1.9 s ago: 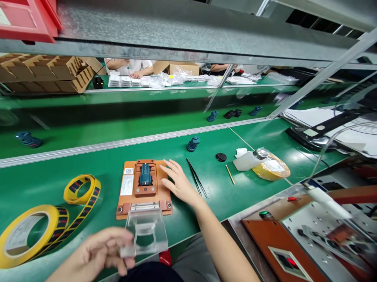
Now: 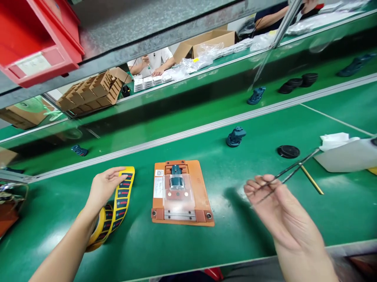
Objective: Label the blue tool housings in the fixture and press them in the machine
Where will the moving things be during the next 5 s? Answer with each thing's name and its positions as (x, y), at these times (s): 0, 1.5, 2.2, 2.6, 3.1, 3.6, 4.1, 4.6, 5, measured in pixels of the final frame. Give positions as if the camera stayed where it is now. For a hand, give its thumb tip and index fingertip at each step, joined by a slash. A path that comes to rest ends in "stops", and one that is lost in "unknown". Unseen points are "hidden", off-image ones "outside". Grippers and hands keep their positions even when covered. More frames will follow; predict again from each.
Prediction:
black tweezers: (285, 175) (193, 156) (192, 157) (193, 158) (197, 155) (242, 177) (254, 188) stops
yellow label roll: (107, 215) (95, 217) (102, 214) stops
clear hinged fixture lid: (178, 194) (178, 194) (178, 194) (178, 194) (178, 194) (181, 240) (182, 246) stops
left hand: (127, 174)/(125, 169) (140, 185)/(137, 173) (179, 222)/(181, 201) (181, 219)/(181, 198) (185, 220)/(182, 189) (169, 234)/(180, 241) (179, 262)/(197, 258) (185, 265)/(197, 258) (168, 226)/(173, 217)
right hand: (272, 178)/(260, 177) (181, 165)/(186, 165) (181, 166)/(186, 166) (182, 168)/(186, 167) (188, 163)/(191, 161) (247, 185)/(245, 179) (187, 192)/(177, 186) (182, 181)/(174, 179) (170, 192)/(180, 180)

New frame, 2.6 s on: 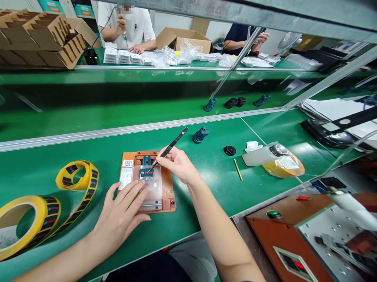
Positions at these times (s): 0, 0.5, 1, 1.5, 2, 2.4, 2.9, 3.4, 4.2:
blue tool housing: (146, 168) (146, 168) (146, 168) (146, 168) (146, 168) (144, 169) (169, 179) (165, 198) (183, 191)
black tweezers: (168, 149) (172, 146) (201, 167) (207, 176) stops
clear hinged fixture lid: (148, 188) (148, 188) (147, 230) (146, 234) stops
left hand: (148, 208)/(150, 188) (151, 208)/(152, 179) (135, 225)/(147, 232) (141, 249)/(159, 241) (146, 249)/(159, 241) (134, 218)/(142, 209) (163, 166)/(162, 147) (171, 169)/(165, 164) (176, 176)/(170, 157)
right hand: (156, 158)/(159, 157) (162, 153)/(165, 152) (203, 174)/(202, 169) (156, 182)/(147, 176) (152, 171)/(143, 169) (138, 183)/(151, 169) (172, 187)/(168, 180) (183, 180)/(162, 191) (172, 205)/(185, 178)

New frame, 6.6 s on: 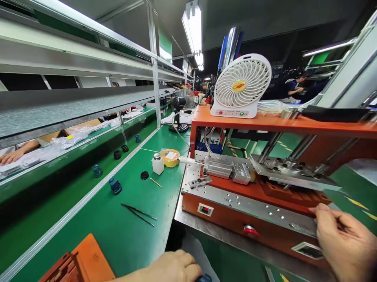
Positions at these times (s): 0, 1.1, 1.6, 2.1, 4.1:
blue tool housing: (204, 279) (191, 263) (193, 264) (195, 264) (254, 216)
left hand: outside/(202, 276) (182, 271)/(192, 252) unknown

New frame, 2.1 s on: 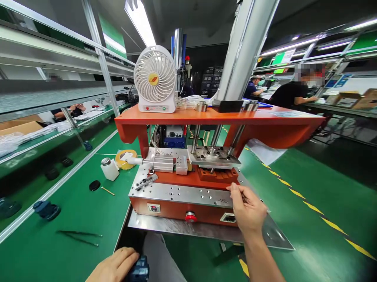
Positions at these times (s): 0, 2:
blue tool housing: (139, 270) (184, 204)
left hand: (133, 279)/(142, 256) (182, 215)/(181, 193)
right hand: (232, 186)/(228, 189) (217, 171)/(214, 163)

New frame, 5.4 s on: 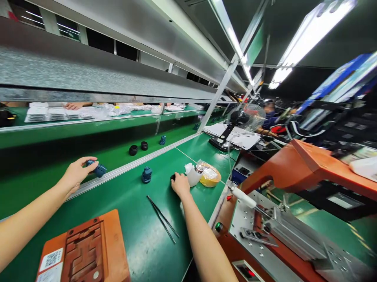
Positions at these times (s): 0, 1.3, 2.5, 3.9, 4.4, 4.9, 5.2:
blue tool housing: (97, 168) outside (78, 252) stops
black tweezers: (162, 217) (162, 217) (162, 217) outside outside (103, 214) (109, 212)
black plastic collar ring: (174, 178) outside hidden hidden hidden hidden hidden
left hand: (99, 162)/(98, 159) outside unknown
right hand: (174, 180)/(176, 175) outside (101, 245)/(100, 220) outside outside (83, 233)/(96, 223) (92, 228)/(102, 222)

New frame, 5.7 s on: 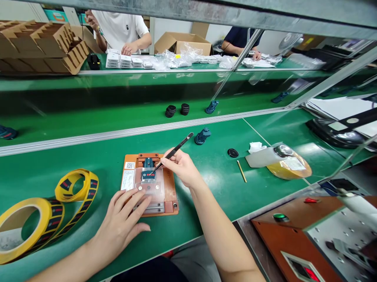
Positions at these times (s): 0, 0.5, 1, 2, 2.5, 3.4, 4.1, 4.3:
blue tool housing: (148, 170) (148, 170) (148, 170) (148, 170) (147, 173) (164, 196) (178, 183) (193, 174)
black tweezers: (172, 154) (172, 153) (176, 149) (203, 175) stops
black plastic collar ring: (170, 111) (170, 111) (170, 111) (170, 111) (170, 111) (170, 111) (170, 111) (161, 111)
left hand: (145, 218)/(150, 199) (152, 215)/(152, 189) (154, 214)/(154, 183) (143, 252)/(161, 248) (140, 241)/(151, 236) (158, 180)/(158, 163) (186, 173)/(182, 171) (168, 125)/(163, 111)
right hand: (161, 159)/(164, 158) (160, 159)/(164, 159) (169, 153)/(170, 152) (157, 178)/(147, 173) (144, 184)/(153, 169) (173, 188)/(170, 198) (179, 195)/(174, 182) (188, 181)/(194, 171)

